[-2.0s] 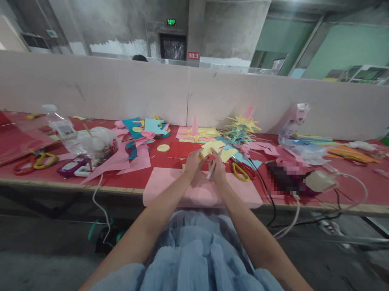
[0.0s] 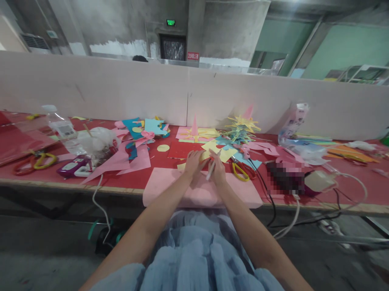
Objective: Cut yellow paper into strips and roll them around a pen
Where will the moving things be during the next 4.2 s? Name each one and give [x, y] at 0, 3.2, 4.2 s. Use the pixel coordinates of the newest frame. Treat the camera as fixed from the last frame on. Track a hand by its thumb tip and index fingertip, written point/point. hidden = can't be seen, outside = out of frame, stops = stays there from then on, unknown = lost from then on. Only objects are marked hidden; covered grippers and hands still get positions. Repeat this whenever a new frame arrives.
long yellow paper strip: [205, 155] [205, 164] [214, 166]
white pen: [211, 169] [226, 166] [228, 167]
left hand: [208, 159]/[206, 152] [188, 171]/[190, 159] [197, 178]/[198, 169]
right hand: [211, 163]/[208, 155] [233, 155]/[227, 159] [227, 157]/[225, 154]

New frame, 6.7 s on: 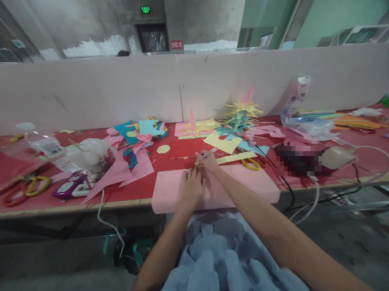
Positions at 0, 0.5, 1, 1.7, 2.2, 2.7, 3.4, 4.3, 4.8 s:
long yellow paper strip: [227, 159] [227, 159] [226, 159] [229, 158] [226, 162] [227, 161] [228, 169] stops
white pen: [208, 154] [207, 155] [210, 156] [215, 162] [208, 168] [213, 165] [218, 168] [239, 153] [214, 164]
left hand: [203, 178]/[201, 171] [203, 179]/[201, 170] [203, 179]/[201, 171] [203, 174]/[203, 167] [200, 174]/[200, 164] [201, 175]/[200, 164] [204, 176]/[204, 167] [209, 188]/[209, 179] [208, 188]/[209, 179]
right hand: [196, 152]/[202, 158] [196, 153]/[202, 159] [200, 151]/[201, 155] [207, 157]/[205, 157] [202, 167]/[200, 160] [205, 158]/[205, 159] [208, 166]/[204, 166] [240, 148]/[241, 146] [202, 157]/[203, 164]

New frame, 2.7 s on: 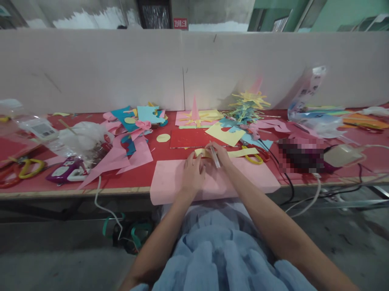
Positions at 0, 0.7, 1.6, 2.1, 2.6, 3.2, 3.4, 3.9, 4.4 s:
long yellow paper strip: [230, 154] [231, 161] [228, 161] [231, 159] stops
white pen: [215, 157] [220, 160] [243, 147] [216, 156] stops
left hand: [202, 166]/[201, 155] [205, 168]/[206, 158] [209, 180]/[210, 171] [209, 180]/[210, 171] [207, 180]/[206, 172] stops
right hand: [207, 150]/[206, 150] [209, 157]/[206, 158] [244, 141]/[245, 139] [204, 148]/[205, 155] [201, 151]/[208, 159] [202, 154]/[208, 159] stops

